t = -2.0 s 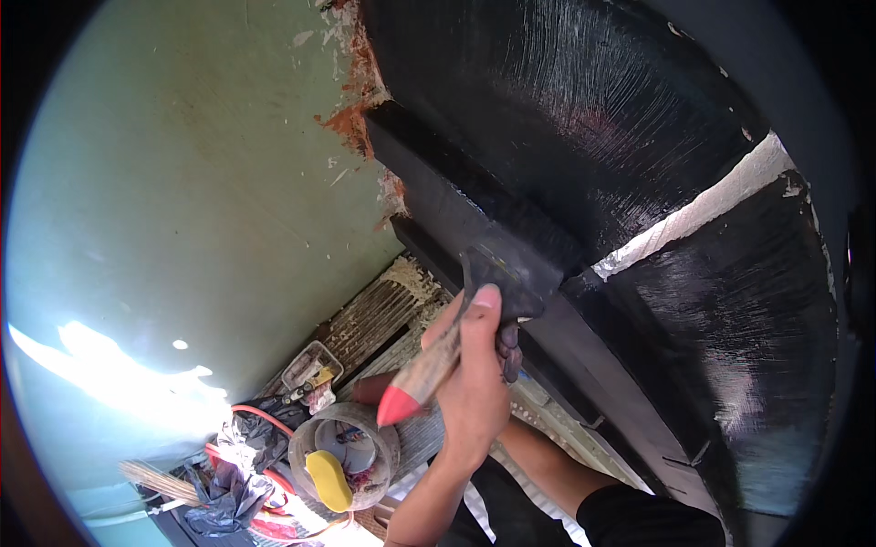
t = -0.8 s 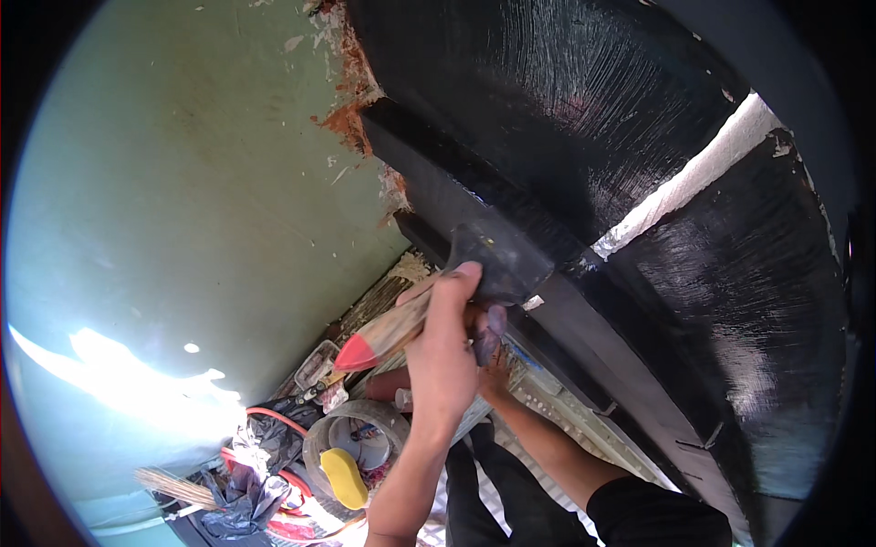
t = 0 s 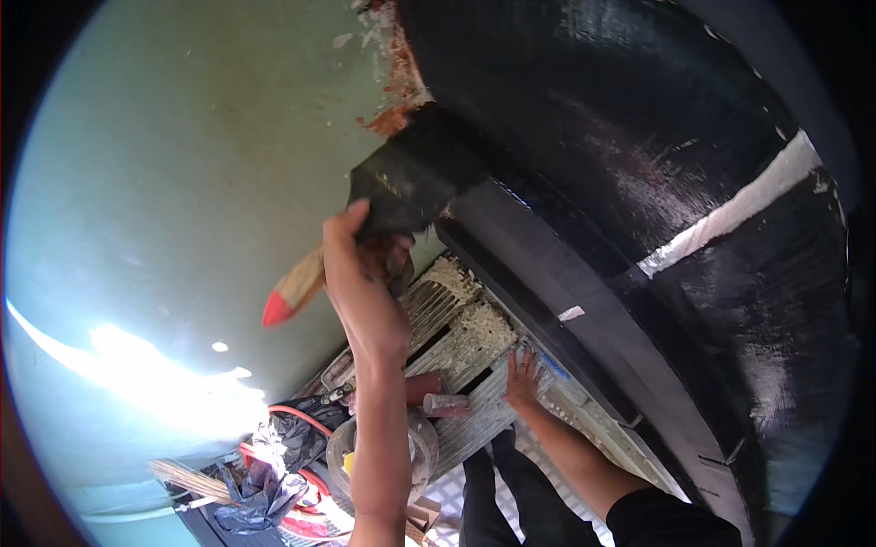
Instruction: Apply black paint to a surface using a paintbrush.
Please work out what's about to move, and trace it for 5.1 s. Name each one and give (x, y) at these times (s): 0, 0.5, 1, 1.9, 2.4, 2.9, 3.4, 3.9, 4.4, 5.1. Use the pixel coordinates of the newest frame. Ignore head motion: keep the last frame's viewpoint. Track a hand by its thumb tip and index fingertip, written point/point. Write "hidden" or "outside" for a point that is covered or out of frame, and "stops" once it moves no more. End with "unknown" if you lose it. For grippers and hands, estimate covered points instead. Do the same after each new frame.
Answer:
wide paintbrush with red-tipped wooden handle: (364, 219) (364, 139) (358, 139) (351, 66) (390, 172) (371, 149) (350, 136) (356, 69) (348, 160) (441, 108)
left hand: (350, 212)/(375, 214) (371, 117)/(397, 144) (358, 97)/(402, 121) (355, 33)/(395, 56) (401, 144)/(424, 169) (372, 118)/(414, 140) (350, 110)/(404, 134) (362, 44)/(407, 73) (354, 131)/(366, 162) (450, 107)/(421, 105)

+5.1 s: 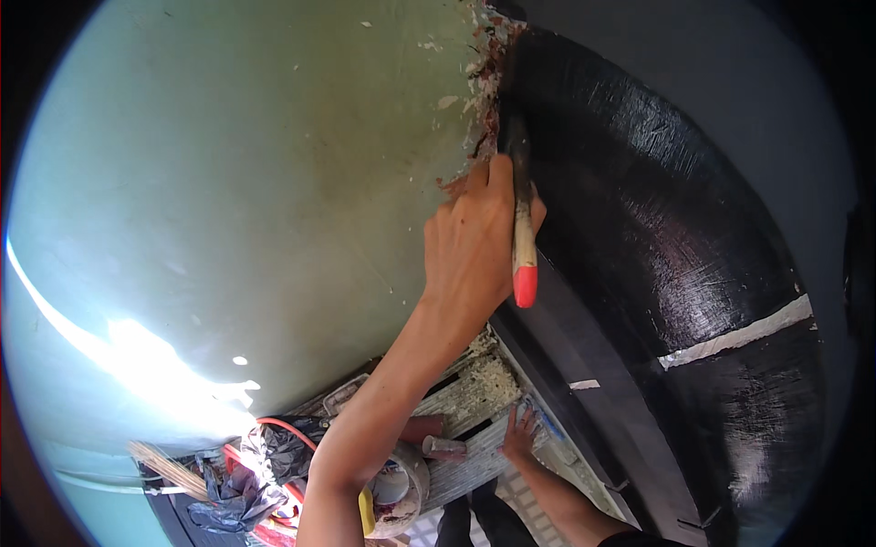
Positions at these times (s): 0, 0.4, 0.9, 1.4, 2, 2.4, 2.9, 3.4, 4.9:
wide paintbrush with red-tipped wooden handle: (521, 191) (532, 188) (556, 209) (496, 233) (446, 232) (434, 149) (432, 113) (442, 178) (313, 522)
left hand: (529, 192)/(504, 184) (534, 198)/(504, 185) (560, 203)/(536, 209) (516, 225)/(491, 236) (445, 201)/(483, 229) (436, 123)/(477, 151) (464, 93)/(497, 124) (460, 150)/(482, 178) (327, 537)/(342, 542)

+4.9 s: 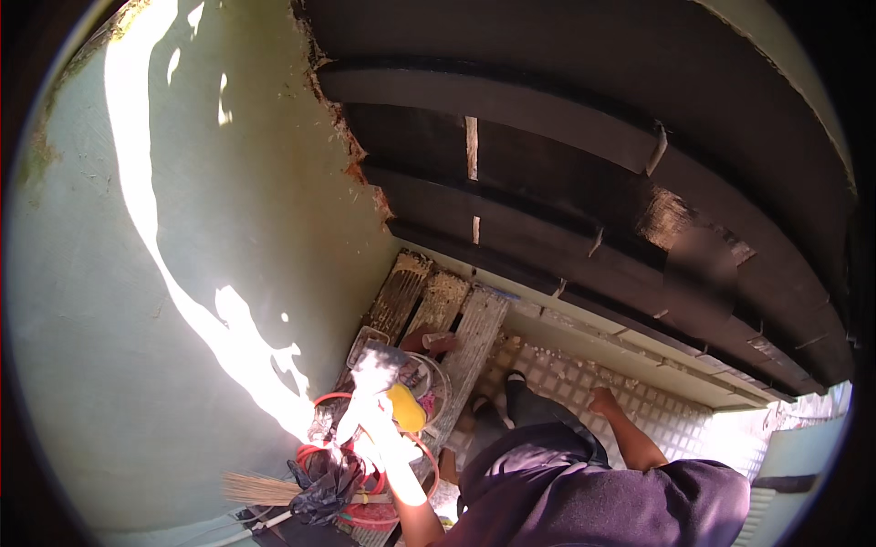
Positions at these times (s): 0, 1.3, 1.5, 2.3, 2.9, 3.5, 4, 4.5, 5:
wide paintbrush with red-tipped wooden handle: (371, 386) (643, 371) (652, 373) (666, 347) (693, 310) (704, 264) (696, 253) (696, 274) (698, 261)
left hand: (384, 391)/(397, 396) (645, 378)/(633, 371) (647, 384)/(637, 376) (649, 350)/(655, 340) (637, 284)/(641, 275) (636, 301)/(647, 290) (615, 314)/(627, 305) (675, 228)/(686, 220) (732, 180)/(735, 178)
right hand: (590, 400)/(594, 399) (656, 391)/(664, 360) (659, 393)/(670, 367) (661, 346)/(674, 341) (690, 306)/(697, 306) (694, 257)/(711, 256) (689, 246)/(703, 245) (687, 267)/(701, 267) (692, 249)/(707, 252)

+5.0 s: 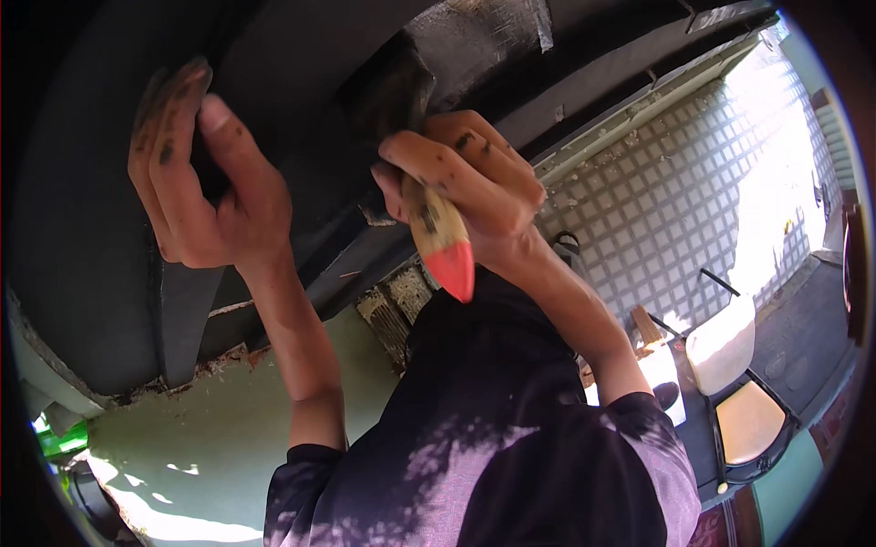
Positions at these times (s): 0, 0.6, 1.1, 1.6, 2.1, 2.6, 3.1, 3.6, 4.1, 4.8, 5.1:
wide paintbrush with red-tipped wooden handle: (415, 167) (469, 166) (501, 138) (556, 101) (583, 124) (570, 112) (577, 98) (578, 119) (557, 131) (514, 100) (505, 108)
left hand: (201, 91)/(197, 76) (235, 99)/(226, 86) (283, 119)/(285, 81) (291, 123)/(290, 82) (287, 122)/(284, 84) (288, 122)/(284, 87) (288, 118)/(287, 84) (291, 118)/(291, 84) (283, 118)/(283, 83) stops
right hand: (390, 160)/(399, 145) (442, 151)/(454, 147) (476, 136)/(496, 123) (547, 118)/(561, 100) (592, 136)/(585, 116) (587, 129)/(575, 106) (596, 117)/(585, 95) (598, 135)/(586, 115) (537, 119)/(543, 105) (494, 88)/(500, 76) (490, 93)/(496, 82)

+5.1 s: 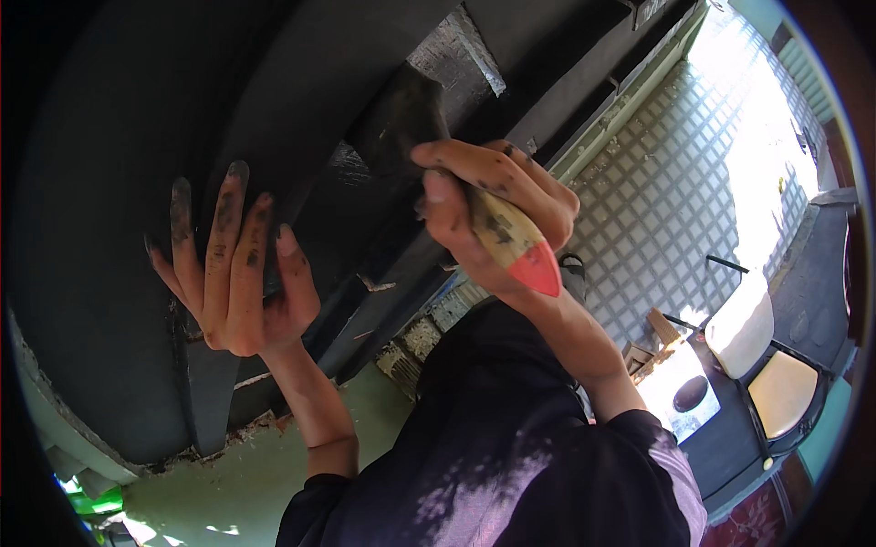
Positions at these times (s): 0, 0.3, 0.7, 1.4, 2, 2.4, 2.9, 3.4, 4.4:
wide paintbrush with red-tipped wooden handle: (454, 178) (499, 189) (458, 189) (434, 212) (435, 234) (476, 242) (432, 223) (441, 224) (523, 213)
left hand: (269, 225)/(261, 192) (272, 221)/(267, 191) (271, 222)/(268, 193) (273, 217)/(270, 192) (272, 211)/(272, 190) (268, 210)/(269, 191) (265, 213)/(270, 191) (269, 211)/(272, 190) (287, 228)/(285, 201)
right hand: (439, 167)/(442, 156) (521, 207)/(510, 178) (473, 205)/(463, 172) (444, 229)/(432, 198) (442, 249)/(431, 224) (481, 251)/(473, 227) (439, 239)/(429, 212) (455, 240)/(443, 206) (531, 226)/(522, 200)

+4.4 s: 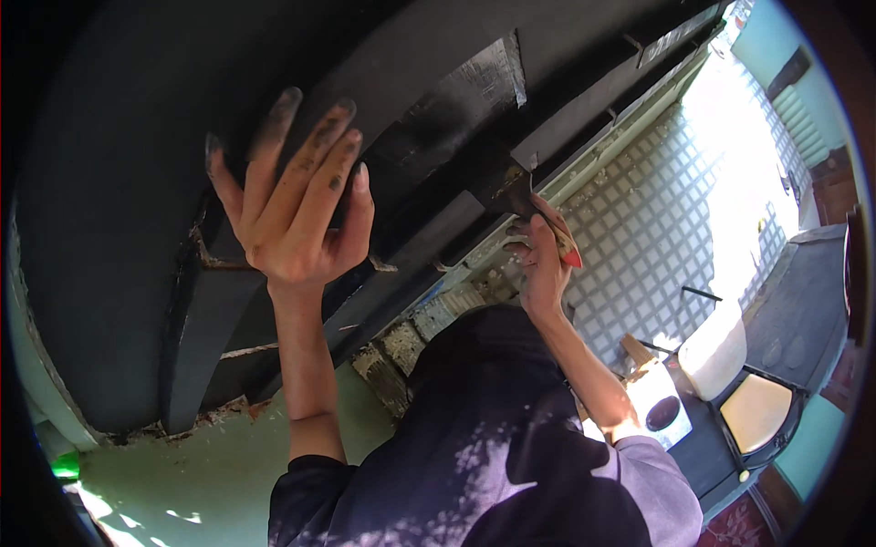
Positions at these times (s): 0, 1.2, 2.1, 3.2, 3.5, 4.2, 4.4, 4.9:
wide paintbrush with red-tipped wooden handle: (531, 208) (491, 238) (415, 266) (446, 235) (385, 256) (379, 256) (422, 270) (376, 276)
left hand: (350, 165)/(355, 141) (487, 269)/(460, 253) (399, 258)/(407, 255) (439, 232)/(446, 227) (376, 244)/(380, 236) (371, 252)/(374, 248) (410, 267)/(421, 262) (374, 272)/(380, 270)
right hand: (539, 218)/(530, 198) (517, 254)/(482, 246) (486, 50)/(458, 50) (492, 47)/(464, 46) (486, 44)/(463, 46) (488, 46)/(464, 46) (495, 43)/(467, 37) (495, 50)/(466, 42)

